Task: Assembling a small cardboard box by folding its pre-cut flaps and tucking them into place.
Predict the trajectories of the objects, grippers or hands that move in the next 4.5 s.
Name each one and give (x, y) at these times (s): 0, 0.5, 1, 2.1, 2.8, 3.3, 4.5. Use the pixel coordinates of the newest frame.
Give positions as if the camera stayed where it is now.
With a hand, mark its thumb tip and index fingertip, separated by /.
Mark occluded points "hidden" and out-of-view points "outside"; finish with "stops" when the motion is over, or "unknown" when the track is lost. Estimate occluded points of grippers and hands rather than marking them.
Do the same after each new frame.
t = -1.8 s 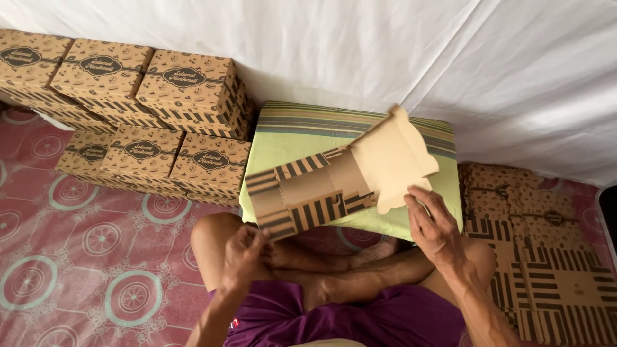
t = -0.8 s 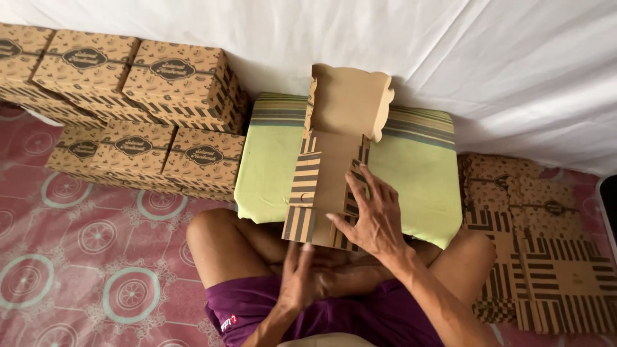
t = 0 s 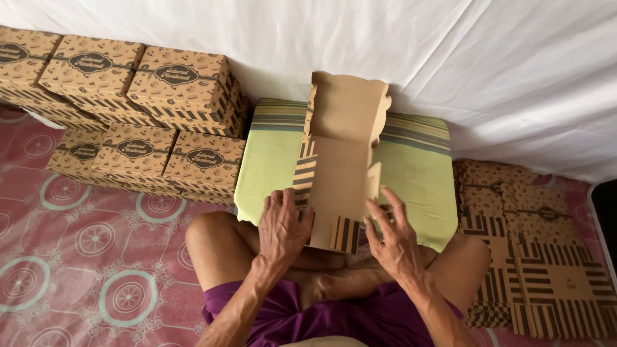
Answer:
brown cardboard box with striped sides and scalloped lid: (341, 161) (334, 162) (332, 158) (323, 157) stops
left hand: (309, 208)/(295, 192) (281, 201)/(274, 204) (278, 198)/(270, 186) (326, 218)/(311, 230) (327, 206)/(320, 217) (328, 205)/(322, 202) (308, 216)/(297, 213)
right hand: (367, 219)/(366, 202) (351, 254)/(364, 207) (364, 230)/(373, 199) (396, 183)/(390, 179) (343, 227)/(350, 208) (330, 223)/(326, 218) (333, 219)/(329, 217)

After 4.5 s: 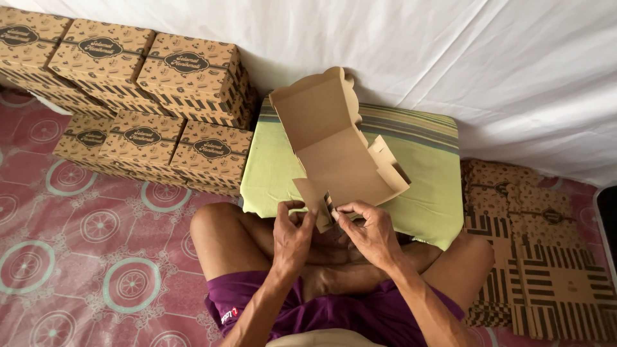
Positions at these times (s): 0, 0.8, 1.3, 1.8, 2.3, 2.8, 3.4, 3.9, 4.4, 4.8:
left hand: (315, 212)/(304, 208) (324, 221)/(308, 212) (324, 221)/(311, 213) (324, 220)/(315, 214) (325, 216)/(316, 213) (330, 216)/(324, 215) (331, 213)/(325, 215) (336, 219)/(333, 227) (348, 209)/(343, 233) (348, 210)/(343, 231)

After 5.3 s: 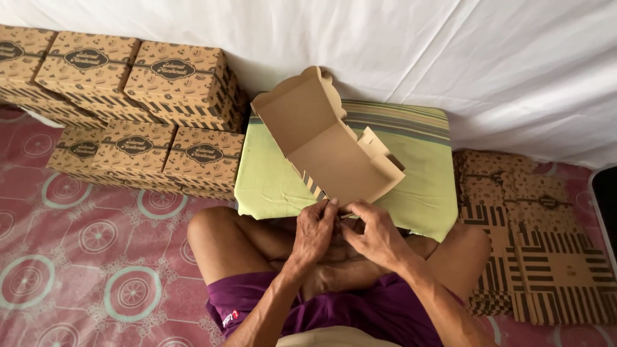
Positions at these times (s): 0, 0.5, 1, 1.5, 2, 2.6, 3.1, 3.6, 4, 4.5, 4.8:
left hand: (335, 201)/(336, 225) (310, 195)/(315, 217) (265, 160)/(260, 166) (277, 143)/(272, 150) (285, 146)/(277, 156) (280, 144)/(273, 150) (278, 143)/(273, 150) (298, 159)/(290, 165) (301, 171)/(293, 175) (299, 168)/(286, 165) (317, 186)/(308, 196)
right hand: (335, 226)/(337, 216) (329, 217)/(337, 217) (335, 213)/(339, 213) (335, 211)/(337, 214) (337, 211)/(339, 210) (336, 215)/(331, 214) (335, 215)/(333, 215) (339, 209)/(347, 211) (324, 194)/(327, 192) (311, 186)/(313, 187) (323, 187)/(317, 189)

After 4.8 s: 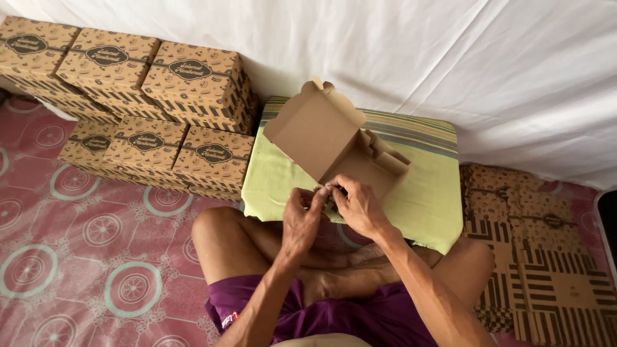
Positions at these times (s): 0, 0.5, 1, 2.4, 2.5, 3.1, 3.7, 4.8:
left hand: (328, 190)/(317, 199) (316, 196)/(318, 204) (318, 196)/(318, 203) (323, 193)/(325, 200) (325, 193)/(325, 201) (325, 195)/(326, 202) (318, 195)/(322, 202) (322, 195)/(323, 185)

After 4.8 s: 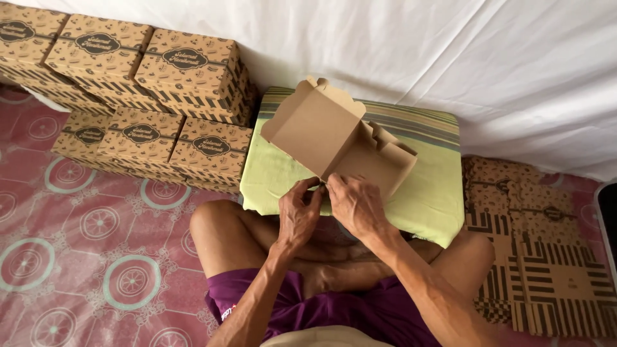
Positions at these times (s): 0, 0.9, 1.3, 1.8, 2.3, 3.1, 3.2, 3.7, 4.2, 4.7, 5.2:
left hand: (320, 190)/(320, 180) (319, 192)/(321, 180) (320, 193)/(320, 183) (333, 194)/(339, 175) (327, 192)/(338, 195) (331, 194)/(339, 197) (333, 195)/(339, 198) (336, 193)/(344, 199) (331, 193)/(337, 198) stops
right hand: (328, 186)/(332, 188) (330, 184)/(333, 188) (329, 189)/(334, 193) (353, 207)/(360, 196) (367, 211)/(372, 212) (370, 213)/(377, 215) (368, 213)/(377, 217) (372, 214)/(379, 217) (373, 219)/(380, 219) (373, 222)/(384, 223) (370, 223)/(379, 225)

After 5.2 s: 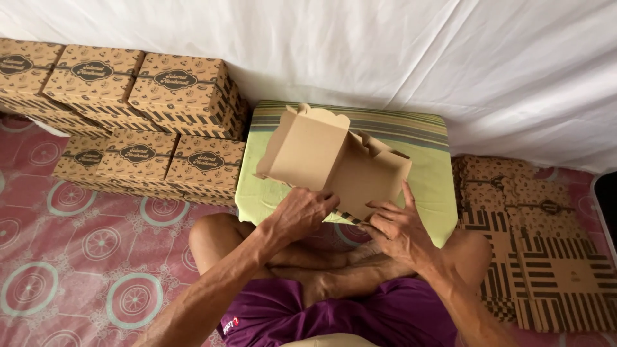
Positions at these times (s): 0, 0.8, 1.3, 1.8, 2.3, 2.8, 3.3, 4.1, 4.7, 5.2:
brown cardboard box with striped sides and scalloped lid: (335, 164) (337, 165) (338, 163) (339, 174) (341, 154) (334, 147) stops
left hand: (324, 201)/(331, 202) (325, 202)/(334, 206) (323, 201)/(334, 205) (325, 221)/(313, 211) (317, 175)/(312, 159) (353, 205)/(348, 199) (354, 212)/(348, 204) (347, 210)/(345, 197) (350, 210)/(347, 202) (351, 210)/(347, 206)
right hand: (363, 227)/(372, 228) (362, 227)/(368, 228) (358, 234)/(368, 221) (389, 187)/(403, 179) (354, 200)/(367, 202) (360, 192)/(362, 198) (366, 207)/(370, 206) (363, 213)/(369, 209) stops

